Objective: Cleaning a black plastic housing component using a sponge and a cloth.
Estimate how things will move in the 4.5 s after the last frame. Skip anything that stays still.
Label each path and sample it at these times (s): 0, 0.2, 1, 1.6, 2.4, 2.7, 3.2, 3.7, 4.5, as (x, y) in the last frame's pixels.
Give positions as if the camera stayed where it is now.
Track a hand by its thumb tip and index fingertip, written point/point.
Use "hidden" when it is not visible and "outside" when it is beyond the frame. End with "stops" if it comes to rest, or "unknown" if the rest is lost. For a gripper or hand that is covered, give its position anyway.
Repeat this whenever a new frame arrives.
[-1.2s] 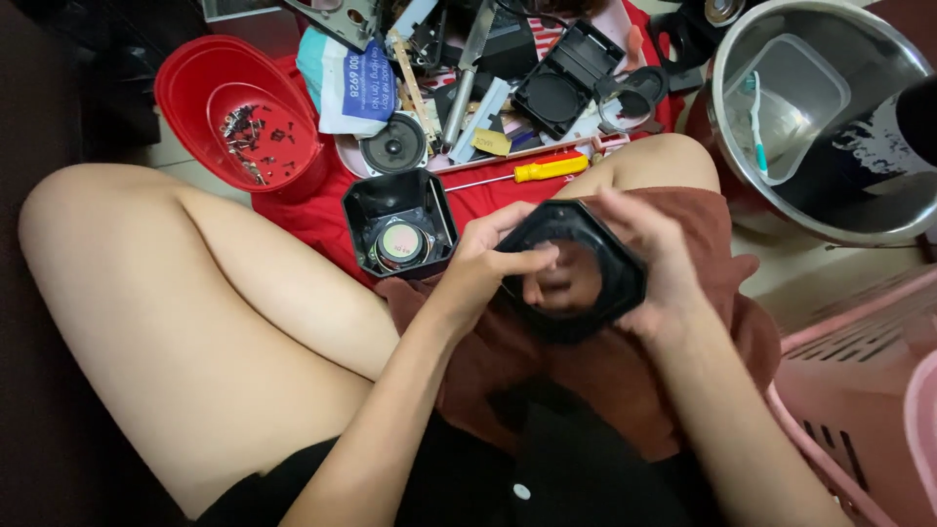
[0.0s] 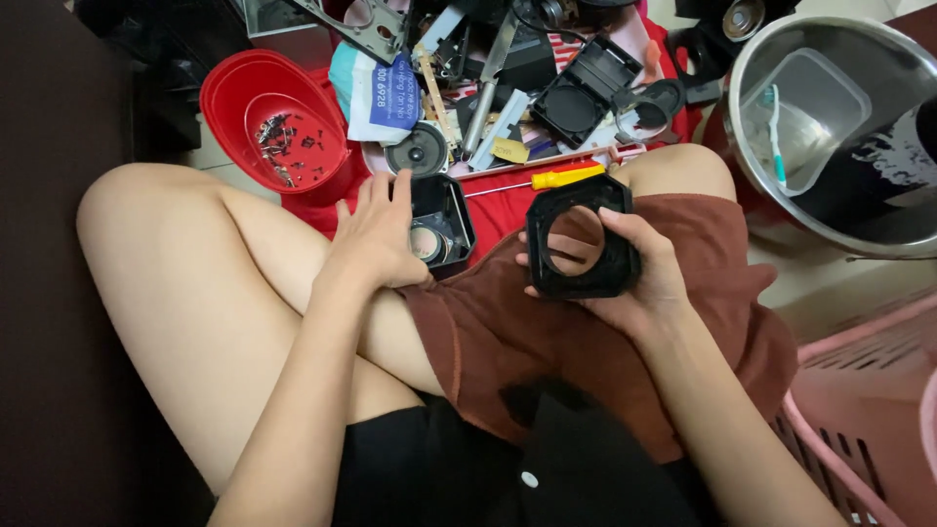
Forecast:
black plastic cover with round hole: (583, 239) (591, 229) (561, 227) (549, 222) (409, 214) (407, 218) (412, 218) stops
black plastic speaker housing box: (427, 227) (437, 230) (444, 222) (431, 215) (405, 226) (403, 230) (408, 229) stops
left hand: (427, 287)/(402, 174) (432, 281)/(419, 176) (438, 280)/(412, 163) (418, 278)/(393, 168) (387, 264)/(372, 237) (379, 261)/(375, 235) (388, 262)/(378, 236) (418, 271)/(381, 246) (418, 269)/(378, 244)
right hand: (611, 202)/(568, 198) (646, 184)/(579, 191) (605, 189)/(559, 198) (560, 200)/(535, 188) (411, 277)/(373, 178) (410, 280)/(370, 171) (416, 279)/(376, 169) (415, 277)/(371, 168) (412, 273)/(379, 169)

